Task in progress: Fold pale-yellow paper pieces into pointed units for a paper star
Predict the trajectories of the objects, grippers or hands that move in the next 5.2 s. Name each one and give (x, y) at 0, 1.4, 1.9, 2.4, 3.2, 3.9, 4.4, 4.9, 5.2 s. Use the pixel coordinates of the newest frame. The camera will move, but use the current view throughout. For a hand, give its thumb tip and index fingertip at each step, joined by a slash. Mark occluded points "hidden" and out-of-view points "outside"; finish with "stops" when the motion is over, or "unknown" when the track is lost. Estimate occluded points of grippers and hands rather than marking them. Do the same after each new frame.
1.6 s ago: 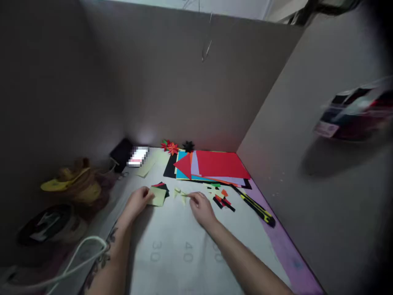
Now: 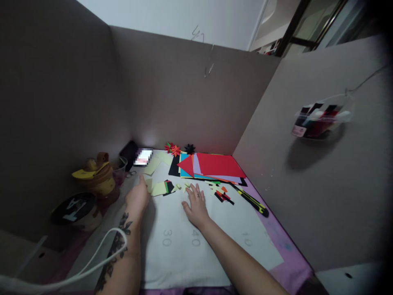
pale-yellow paper square: (148, 185) (189, 195) (192, 196) (192, 206) (194, 200) (195, 200) (204, 197) stops
left hand: (149, 187)/(145, 179) (187, 190)/(185, 190) (190, 196)/(187, 200) (190, 207)/(187, 215) (191, 201)/(188, 206) (192, 201)/(189, 206) (201, 194)/(198, 198) (203, 197)/(198, 201) (201, 194)/(198, 198)
right hand: (186, 203)/(186, 190) (195, 194)/(195, 197) (195, 194)/(197, 198) (194, 205)/(196, 210) (197, 198)/(200, 202) (197, 198)/(197, 196) (206, 193)/(208, 197) stops

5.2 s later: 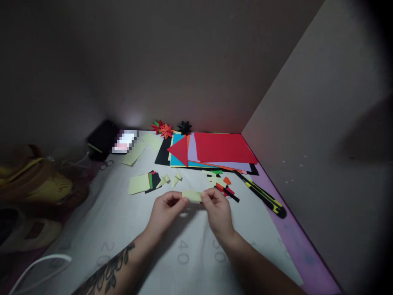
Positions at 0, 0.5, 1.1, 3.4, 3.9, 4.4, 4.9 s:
left hand: (190, 199)/(186, 202) (187, 199)/(180, 201) (186, 199)/(178, 201) (180, 193)/(169, 199) (184, 196)/(172, 200) (186, 198)/(174, 201) (181, 194)/(168, 198)
right hand: (202, 194)/(203, 199) (202, 197)/(203, 202) (203, 196)/(204, 202) (201, 193)/(202, 194) (193, 199)/(193, 202) (189, 201)/(190, 200) (197, 197)/(195, 196)

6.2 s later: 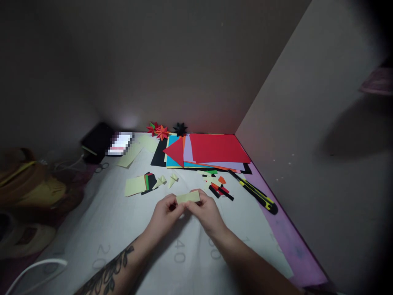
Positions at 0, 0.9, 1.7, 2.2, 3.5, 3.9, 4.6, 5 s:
pale-yellow paper square: (188, 197) (194, 194) (190, 202) (186, 198) (188, 210) (179, 198) stops
left hand: (186, 203)/(180, 211) (186, 203)/(183, 202) (187, 203)/(185, 207) (187, 204)/(184, 211) (181, 206)/(181, 199) (175, 201)/(171, 198) (174, 216)/(183, 210) (174, 218)/(183, 212)
right hand: (187, 202)/(188, 203) (195, 194)/(197, 199) (195, 196)/(198, 203) (188, 200)/(191, 204) (199, 204)/(191, 202) (187, 204)/(182, 206) (189, 204)/(185, 205) (188, 202)/(187, 205)

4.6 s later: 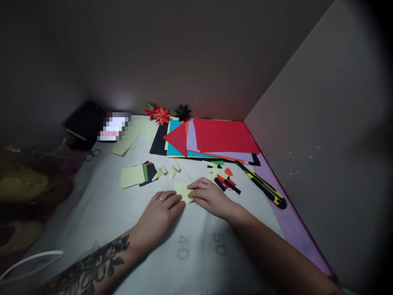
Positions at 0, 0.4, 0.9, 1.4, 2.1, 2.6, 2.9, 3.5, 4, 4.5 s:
left hand: (175, 210)/(186, 204) (176, 213)/(185, 206) (176, 213)/(186, 208) (176, 214)/(186, 209) (177, 213)/(187, 204) (177, 214)/(187, 204) (177, 214)/(186, 206) (174, 211)/(182, 205) (176, 203)/(177, 204) (178, 197)/(178, 201)
right hand: (192, 198)/(188, 199) (191, 195)/(189, 198) (189, 192)/(188, 195) (189, 192)/(188, 195) (189, 191)/(188, 195) (188, 194)/(186, 190) (192, 190)/(192, 186) (197, 202)/(185, 202) (195, 202)/(183, 203) (191, 206)/(184, 208)

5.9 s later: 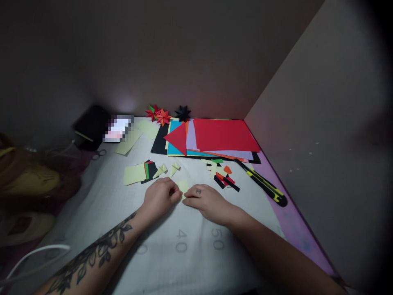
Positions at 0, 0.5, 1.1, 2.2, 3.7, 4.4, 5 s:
right hand: (191, 202)/(181, 205) (191, 203)/(182, 204) (187, 208)/(179, 203) (188, 209)/(187, 208) (192, 198)/(184, 191) (191, 194)/(192, 193) (192, 191)/(201, 195)

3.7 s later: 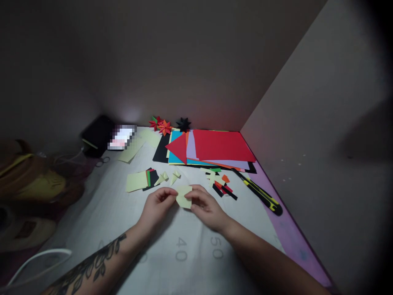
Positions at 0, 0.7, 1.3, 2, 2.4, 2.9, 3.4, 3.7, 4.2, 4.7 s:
pale-yellow paper square: (184, 197) (188, 195) (190, 198) (190, 199) (191, 200) (187, 204) (188, 202) (188, 206) (193, 205) (187, 196)
left hand: (177, 197)/(177, 196) (180, 203)/(179, 204) (182, 203)/(178, 208) (182, 204)/(177, 209) (182, 203)/(172, 205) (179, 205)/(175, 206) (179, 203)/(177, 203) (181, 205)/(183, 210) (183, 207)/(185, 211) (176, 197)/(176, 202)
right hand: (193, 206)/(185, 198) (191, 201)/(192, 201) (192, 199)/(201, 203) (192, 199)/(201, 203) (192, 201)/(195, 190) (194, 198)/(195, 204) (193, 199)/(192, 205) (191, 201)/(192, 209) (188, 207)/(186, 209) (195, 197)/(197, 202)

